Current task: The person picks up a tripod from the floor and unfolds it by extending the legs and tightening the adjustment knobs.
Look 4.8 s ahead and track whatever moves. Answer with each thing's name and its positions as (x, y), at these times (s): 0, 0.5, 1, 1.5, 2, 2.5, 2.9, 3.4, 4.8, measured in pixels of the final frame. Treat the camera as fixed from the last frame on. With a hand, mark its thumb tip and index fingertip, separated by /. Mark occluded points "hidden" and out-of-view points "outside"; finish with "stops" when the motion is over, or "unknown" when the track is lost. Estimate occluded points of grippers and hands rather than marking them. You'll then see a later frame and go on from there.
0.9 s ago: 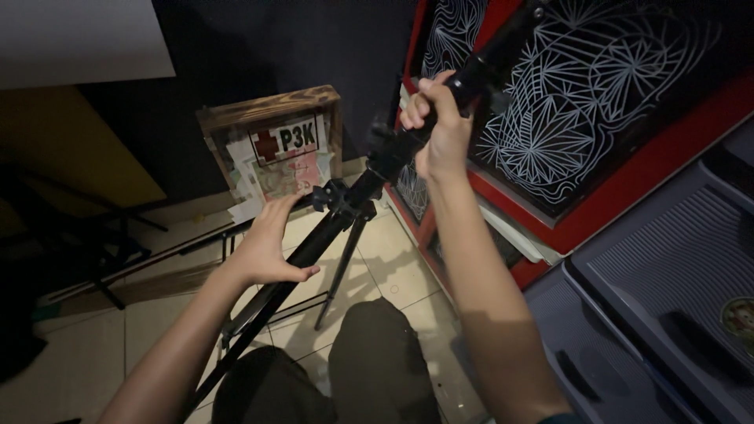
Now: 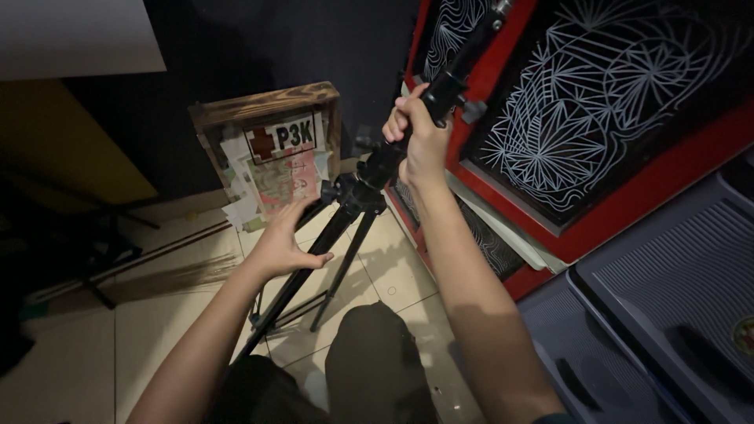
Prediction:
black tripod light stand: (357, 194) (344, 193) (338, 201) (327, 200) (259, 220) (208, 232) (218, 233) (212, 256) (212, 231)
left hand: (328, 259)/(315, 197) (325, 261)/(303, 203) (337, 267)/(299, 210) (331, 261)/(293, 212) (277, 276)/(245, 229) (242, 283)/(201, 240) (229, 273)/(216, 240) (211, 298)/(213, 255) (179, 262)/(165, 237)
right hand: (400, 100)/(412, 105) (372, 99)/(380, 103) (352, 104)/(359, 102) (350, 156)/(363, 123) (243, 255)/(264, 209) (200, 270)/(217, 220) (238, 262)/(222, 231) (207, 281)/(206, 253) (207, 262)/(231, 223)

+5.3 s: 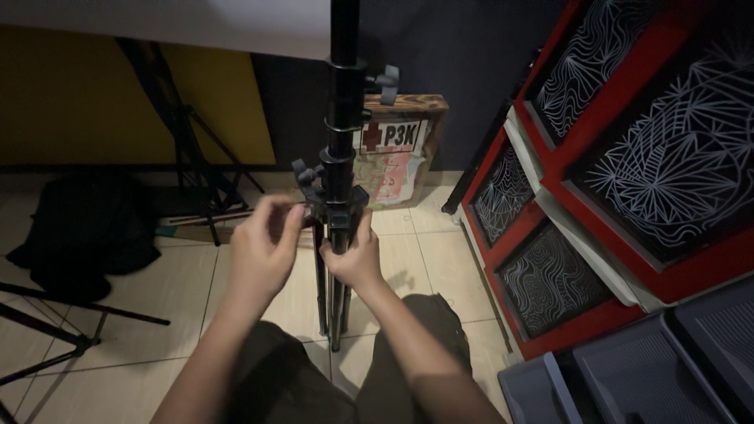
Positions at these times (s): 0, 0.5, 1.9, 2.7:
left hand: (308, 211)/(299, 209) (312, 236)/(305, 216) (318, 242)/(314, 228) (297, 231)/(294, 208)
right hand: (324, 238)/(350, 207) (325, 249)/(347, 220) (345, 213)/(374, 154) (301, 132)/(311, 147)

